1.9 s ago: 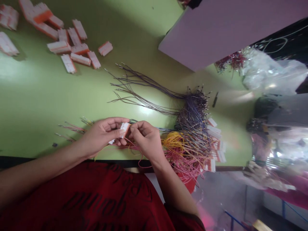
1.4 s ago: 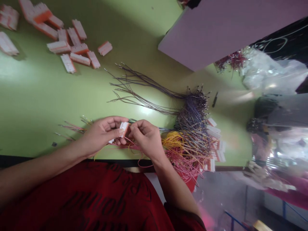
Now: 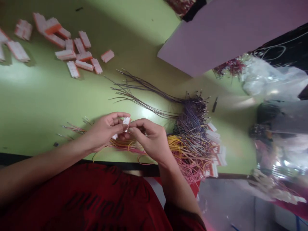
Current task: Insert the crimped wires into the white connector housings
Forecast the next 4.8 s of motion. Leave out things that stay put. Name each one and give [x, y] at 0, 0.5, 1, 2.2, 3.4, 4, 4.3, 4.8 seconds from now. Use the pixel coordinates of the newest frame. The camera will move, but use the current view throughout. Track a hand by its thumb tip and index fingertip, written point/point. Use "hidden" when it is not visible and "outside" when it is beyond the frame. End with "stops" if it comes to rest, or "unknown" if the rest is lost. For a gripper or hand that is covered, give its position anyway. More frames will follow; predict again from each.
purple crimped wire: hidden hidden hidden [159, 94] [141, 125] [134, 124] [134, 126] [132, 126]
right hand: [134, 128]/[129, 130] [139, 125]/[135, 129] [138, 126]/[134, 129] [161, 97]/[156, 100] [145, 126]/[140, 128] [141, 126]/[136, 130] [140, 128]/[137, 135] [135, 127]/[131, 130]

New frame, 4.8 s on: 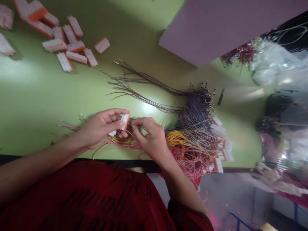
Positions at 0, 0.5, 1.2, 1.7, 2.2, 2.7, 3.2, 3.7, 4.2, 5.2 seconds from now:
white and orange connector housing: [125, 121] [125, 121] outside [226, 203] hidden hidden hidden hidden hidden hidden
white and orange connector housing: [113, 133] [113, 133] [98, 141] [77, 138] [113, 148] [111, 148] [108, 148] [105, 148] [99, 152] [106, 153]
pink crimped wire: [135, 138] [136, 140] [246, 175] hidden hidden hidden hidden hidden hidden hidden
pink crimped wire: hidden hidden hidden hidden hidden hidden [126, 156] [71, 227] [117, 154] [113, 158]
bunch of yellow wires: [140, 141] [140, 141] [140, 141] [140, 141] [142, 142] [146, 136] [135, 134] [135, 138] stops
left hand: [129, 124]/[128, 114] [130, 123]/[129, 115] [116, 125]/[116, 125] [86, 141]/[87, 125] [118, 150]/[120, 149] [115, 134]/[122, 133] [96, 126]/[101, 119] [108, 151]/[109, 137] [104, 157]/[102, 147] [110, 157]/[108, 142]
right hand: [134, 124]/[130, 127] [131, 125]/[128, 129] [247, 169]/[232, 153] [220, 199]/[227, 185] [229, 155]/[224, 157] [161, 176]/[152, 168] [132, 159]/[128, 161] [80, 224]/[77, 228] [123, 155]/[117, 153] [117, 162]/[116, 169]

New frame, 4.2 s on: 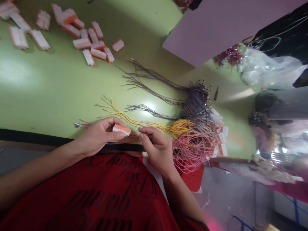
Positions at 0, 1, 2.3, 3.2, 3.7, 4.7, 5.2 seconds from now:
white and orange connector housing: [122, 130] [128, 131] [121, 133] [128, 127] [133, 124] [136, 127] [139, 129]
pink crimped wire: [136, 133] [132, 138] [128, 142] [136, 137] [143, 135] [146, 140] [148, 143]
yellow crimped wire: hidden hidden hidden [135, 124] [141, 123] [142, 124] [143, 126]
left hand: [128, 133]/[123, 127] [133, 132]/[128, 123] [127, 136]/[120, 129] [135, 129]/[130, 121] [137, 123]/[133, 118] [141, 129]/[137, 122] [144, 131]/[140, 125]
right hand: [141, 134]/[137, 133] [135, 141]/[136, 147] [134, 136]/[133, 142] [135, 126]/[134, 129] [147, 122]/[144, 126] [142, 123]/[142, 127] [143, 126]/[143, 130]

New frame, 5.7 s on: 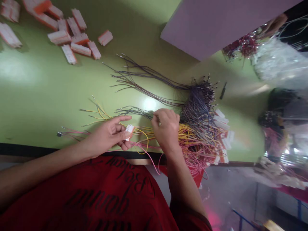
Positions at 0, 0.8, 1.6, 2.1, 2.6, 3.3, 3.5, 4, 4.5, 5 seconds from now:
white and orange connector housing: [129, 132] [127, 123] [130, 124] [128, 123] [131, 120] [130, 112] [128, 113] [129, 112] stops
pink crimped wire: [148, 154] [151, 155] [150, 156] [153, 155] [157, 156] [153, 133] [154, 135] [155, 140] [156, 145] [155, 141]
yellow crimped wire: [146, 138] [137, 133] hidden hidden hidden [144, 120] [144, 120] hidden hidden hidden
gray crimped wire: [151, 116] [135, 123] [136, 122] [134, 121] [137, 118] [147, 114] [148, 115] hidden hidden hidden
brown crimped wire: hidden hidden hidden hidden hidden [158, 99] [160, 102] [113, 118] [138, 113] [139, 114]
left hand: [134, 132]/[132, 119] [134, 125]/[130, 117] [132, 127]/[133, 118] [132, 126]/[131, 116] [138, 121]/[134, 113] [135, 111]/[132, 105] [135, 111]/[132, 106] [138, 115]/[134, 110] [135, 111]/[133, 105] [135, 111]/[133, 104]
right hand: [156, 115]/[151, 117] [139, 125]/[136, 126] [138, 123]/[137, 130] [135, 121]/[135, 125] [139, 118]/[139, 122] [161, 103]/[158, 104] [165, 108]/[162, 111] [123, 110]/[117, 110] [143, 114]/[139, 116] [144, 115]/[141, 121]

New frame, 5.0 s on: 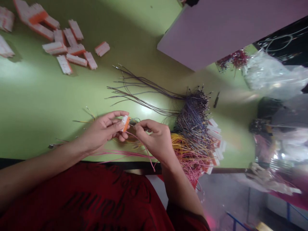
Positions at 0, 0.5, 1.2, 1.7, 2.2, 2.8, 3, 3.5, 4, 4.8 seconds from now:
white and orange connector housing: [125, 123] [126, 124] [124, 122] [123, 124] [124, 122] [124, 121] [125, 121] [126, 122] [126, 123] [133, 132]
pink crimped wire: [148, 155] [148, 158] [147, 147] [147, 146] [149, 148] [148, 153] [148, 159] [149, 164] [152, 166] hidden
purple crimped wire: hidden hidden hidden [158, 91] [138, 119] [133, 123] [132, 124] [132, 124] [130, 125] hidden
left hand: [129, 124]/[128, 115] [130, 127]/[130, 117] [129, 124]/[127, 116] [129, 124]/[127, 118] [130, 122]/[128, 116] [128, 121]/[126, 114] [129, 121]/[128, 113] [131, 123]/[129, 113] [130, 124]/[129, 116] [134, 133]/[136, 120]
right hand: [138, 127]/[135, 132] [137, 127]/[135, 132] [151, 104]/[148, 109] [161, 97]/[158, 96] [139, 123]/[137, 121] [135, 125]/[132, 126] [137, 125]/[133, 129] [136, 126]/[134, 132] [132, 125]/[130, 131] [136, 135]/[138, 120]

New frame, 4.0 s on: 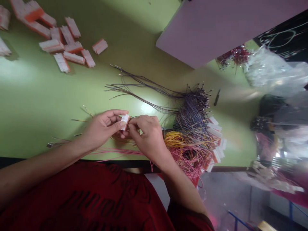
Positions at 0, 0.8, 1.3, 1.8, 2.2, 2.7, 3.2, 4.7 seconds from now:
white and orange connector housing: [124, 121] [132, 130] [178, 155] [227, 181] stops
white and orange connector housing: hidden outside outside outside [6, 144] [3, 151] [67, 154] [68, 153]
white and orange connector housing: hidden hidden hidden hidden [32, 139] [36, 147] [67, 150] [64, 152]
pink crimped wire: hidden hidden hidden [120, 153] [115, 148] [124, 216] [121, 159] [117, 158]
left hand: [128, 122]/[127, 114] [132, 130]/[134, 118] unknown
right hand: [131, 123]/[129, 129] [134, 133]/[137, 117] [221, 154]/[231, 154] [129, 158]/[125, 157] [123, 153]/[121, 153] [117, 202]/[111, 205] [123, 158]/[122, 162] [123, 164]/[117, 164]

